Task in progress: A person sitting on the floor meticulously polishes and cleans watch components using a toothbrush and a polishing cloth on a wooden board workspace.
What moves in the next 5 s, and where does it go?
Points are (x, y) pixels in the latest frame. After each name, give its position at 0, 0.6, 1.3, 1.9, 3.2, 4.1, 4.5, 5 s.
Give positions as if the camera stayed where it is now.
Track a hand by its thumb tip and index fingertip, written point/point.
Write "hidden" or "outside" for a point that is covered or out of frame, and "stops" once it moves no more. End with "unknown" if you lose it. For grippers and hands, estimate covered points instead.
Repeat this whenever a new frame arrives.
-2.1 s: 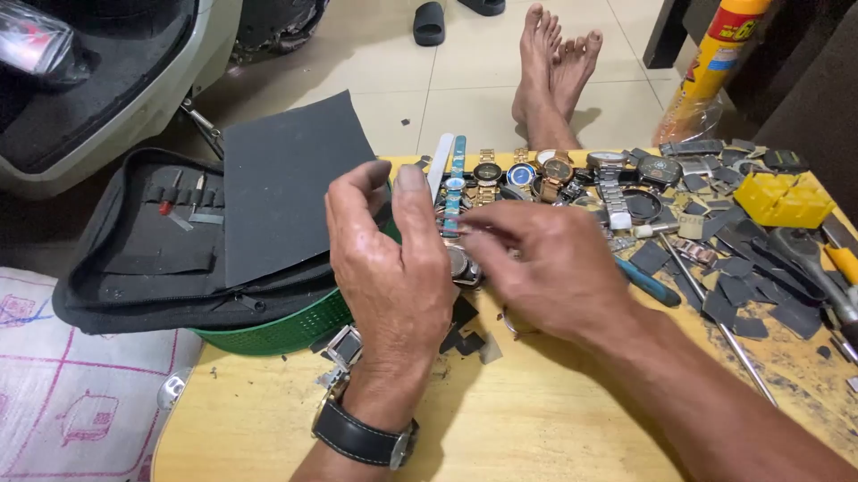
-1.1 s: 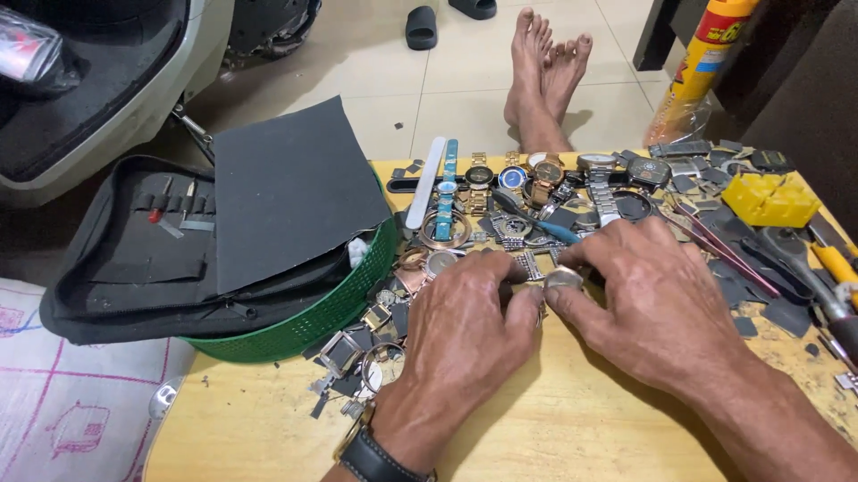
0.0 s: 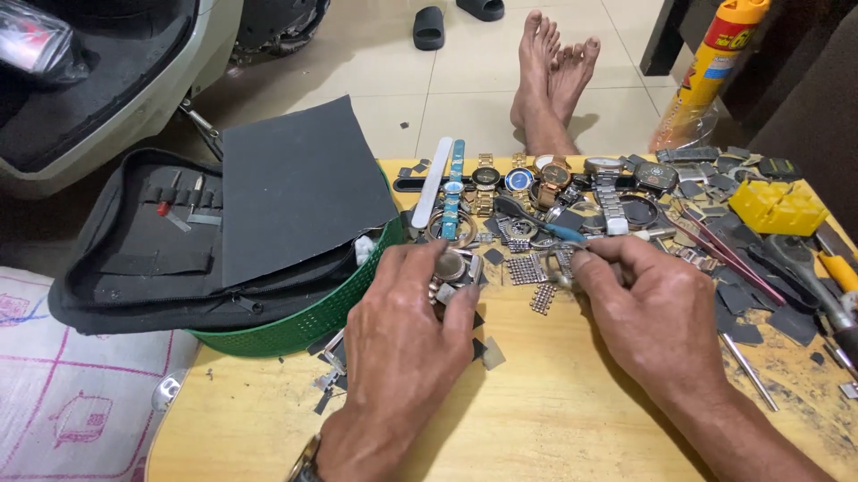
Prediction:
square silver watch case: hidden hidden hidden hidden (572, 265) (456, 241) (464, 240) (502, 256)
small dark sandpaper piece: hidden hidden hidden hidden hidden (495, 293) (495, 288) (545, 251)
round silver bezel ring: (568, 260) (586, 255) (588, 253) (588, 253) (588, 253) (588, 253) (588, 253) hidden
rose gold watch with link band: (449, 266) (443, 250) (429, 250) (445, 271) hidden (445, 264) stops
left hand: (463, 293)/(442, 242) (461, 253)/(439, 229) (442, 256)/(433, 221) (456, 287)/(453, 251) (509, 300)/(485, 306) (449, 242)/(449, 238) (461, 249)/(440, 218) (492, 263)/(486, 225)
right hand: (585, 265)/(586, 255) (594, 250)/(620, 218) (477, 279)/(470, 247) (516, 350)/(472, 359) (576, 256)/(564, 223) (499, 307)/(501, 293) (506, 306)/(516, 306) (549, 268)/(543, 241)

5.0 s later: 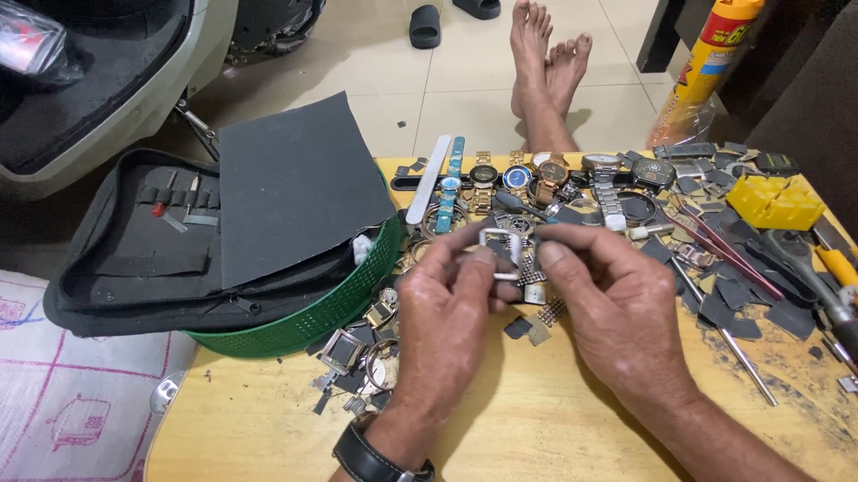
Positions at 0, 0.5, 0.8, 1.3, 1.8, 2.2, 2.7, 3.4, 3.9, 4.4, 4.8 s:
square silver watch case: (500, 254) (518, 273) (531, 279) (527, 277) (533, 279) (538, 293) (532, 283) (515, 279) (516, 281) (527, 273) (505, 279)
small dark sandpaper piece: (543, 249) (527, 266) (547, 245) (533, 259) (539, 253) (537, 272) (533, 264) (532, 273) (530, 286) (538, 266) (521, 267)
left hand: (489, 262)/(483, 224) (502, 275)/(511, 246) (518, 282)/(524, 249) (513, 278)/(518, 246) (519, 278)/(531, 259) (517, 283)/(533, 273) (511, 280)/(519, 259) (498, 269)/(509, 255) (502, 271)/(512, 258) (509, 277)/(514, 241) (528, 284)/(521, 254)
right hand: (547, 266)/(540, 239) (536, 283)/(529, 243) (555, 260)/(546, 251) (540, 274)/(540, 257) (548, 268)/(543, 251) (543, 268)/(543, 262) (540, 272)/(542, 246) (545, 275)/(532, 258) (535, 279)/(531, 259) (544, 266)/(541, 240) (536, 277)/(528, 261)

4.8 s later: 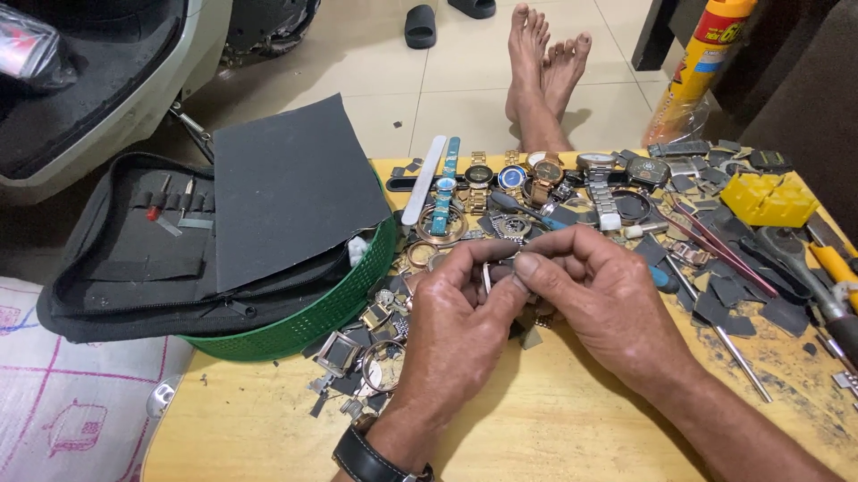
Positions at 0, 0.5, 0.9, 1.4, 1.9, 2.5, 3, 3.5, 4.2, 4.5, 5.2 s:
square silver watch case: (500, 277) (522, 274) (511, 270) (527, 268) (520, 265) (513, 272) (496, 262) (513, 272) (521, 275) (506, 267) (511, 264)
small dark sandpaper piece: (516, 265) (530, 271) (508, 252) (535, 249) (528, 261) (525, 257) (503, 265) (523, 265) (532, 243) (511, 258) (526, 250)
left hand: (523, 283)/(516, 253) (509, 273)/(510, 250) (487, 252)/(496, 260) (509, 268)/(518, 266) (509, 257)/(501, 287) (492, 268)/(505, 250) (480, 256)/(486, 254) (500, 272)/(511, 252) (505, 275)/(513, 255) (492, 267)/(499, 248) (500, 271)/(499, 234)
right hand: (531, 276)/(524, 260) (536, 270)/(529, 242) (518, 243)/(522, 238) (544, 243)/(543, 233) (537, 249)/(533, 239) (530, 253)/(528, 235) (514, 269)/(513, 247) (530, 260)/(528, 231) (535, 255)/(536, 229) (524, 267)/(526, 231) (530, 254)/(536, 242)

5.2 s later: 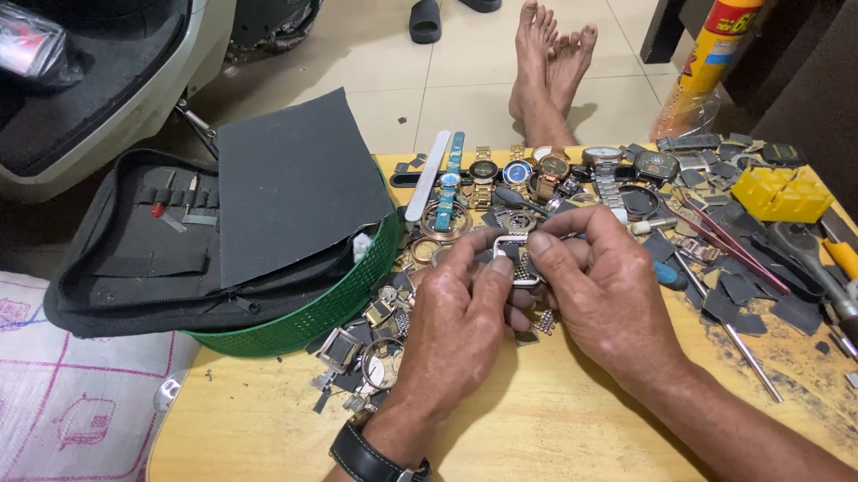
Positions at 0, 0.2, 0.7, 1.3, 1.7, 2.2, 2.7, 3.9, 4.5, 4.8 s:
square silver watch case: (516, 261) (511, 259) (528, 267) (538, 272) (538, 271) (532, 278) (540, 283) (539, 284) (539, 268) (538, 282)
small dark sandpaper piece: (531, 246) (514, 250) (533, 236) (542, 243) (547, 235) (536, 249) (540, 243) (531, 249) (551, 237) (533, 246)
left hand: (505, 268)/(504, 231) (502, 267)/(503, 232) (520, 274)/(520, 230) (528, 279)/(529, 237) (524, 279)/(525, 235) (510, 266)/(512, 238) (535, 278)/(534, 250) (523, 287)/(532, 249) (529, 281)/(522, 258) (518, 280)/(526, 253)
right hand: (535, 251)/(542, 239) (528, 261)/(538, 230) (544, 246)/(550, 227) (552, 246)/(550, 241) (554, 243)/(551, 239) (547, 256)/(549, 233) (553, 248)/(548, 241) (544, 260)/(540, 251) (560, 243)/(547, 233) (544, 255)/(539, 263)

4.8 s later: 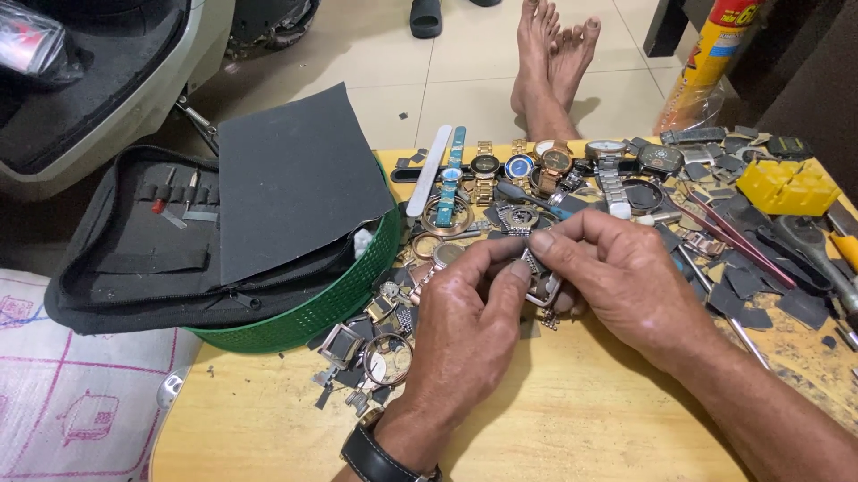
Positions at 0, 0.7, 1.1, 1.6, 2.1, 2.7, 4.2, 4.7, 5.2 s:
square silver watch case: (540, 278) (532, 265) (533, 271) (543, 275) (545, 297) (543, 280) (543, 284) (541, 280) (547, 269)
small dark sandpaper piece: (535, 242) (543, 246) (540, 252) (536, 249) (524, 264) (532, 243) (539, 249) (538, 255) (548, 246)
left hand: (520, 276)/(528, 250) (523, 274)/(525, 249) (512, 267)/(523, 239) (531, 266)/(505, 222) (510, 271)/(511, 233) (530, 287)/(524, 244) (520, 281)/(515, 239) (516, 275)/(512, 235) (526, 276)/(515, 241)
right hand: (546, 251)/(541, 260) (555, 252)/(536, 234) (547, 260)/(537, 251) (546, 256)/(538, 255) (533, 270)/(529, 271) (545, 248)/(542, 258) (549, 252)/(543, 249) (546, 262)/(536, 255) (558, 248)/(549, 236)

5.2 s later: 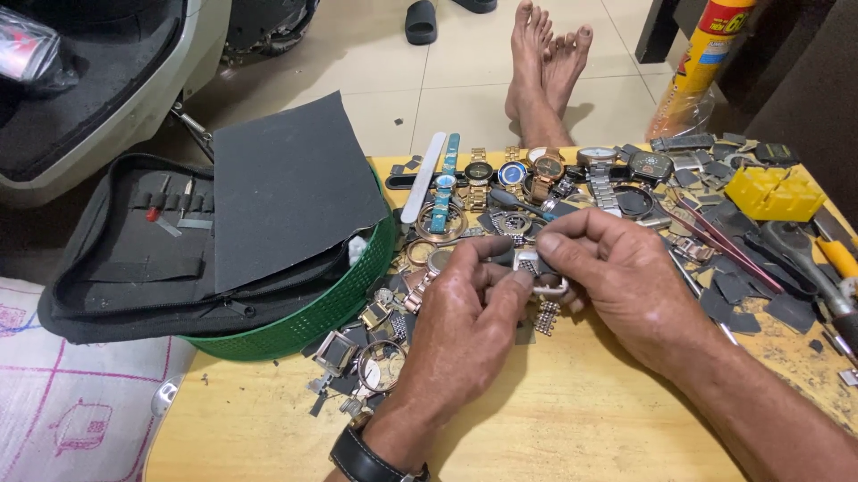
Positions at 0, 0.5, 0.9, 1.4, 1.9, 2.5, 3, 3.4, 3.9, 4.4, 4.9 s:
square silver watch case: (540, 273) (533, 277) (529, 276) (529, 277) (540, 288) (535, 283) (533, 278) (537, 286) (538, 291) (543, 275) (534, 281)
small dark sandpaper piece: (542, 250) (534, 255) (532, 258) (526, 259) (526, 256) (533, 247) (533, 246) (530, 249) (527, 255) (542, 247) (531, 255)
left hand: (520, 280)/(509, 246) (510, 278)/(505, 245) (507, 279)/(511, 256) (510, 277)/(515, 259) (517, 278)/(513, 245) (517, 284)/(527, 260) (517, 283)/(513, 254) (519, 286)/(530, 269) (516, 286)/(526, 270) (521, 282)/(531, 263) (519, 281)/(524, 272)
right hand: (551, 251)/(543, 240) (540, 263)/(526, 253) (541, 267)/(527, 244) (536, 268)/(530, 259) (538, 263)/(532, 262) (541, 251)/(538, 265) (543, 247)/(542, 271) (538, 252)/(539, 275) (536, 258)/(539, 266) (553, 244)/(547, 238) (542, 265)/(531, 262)

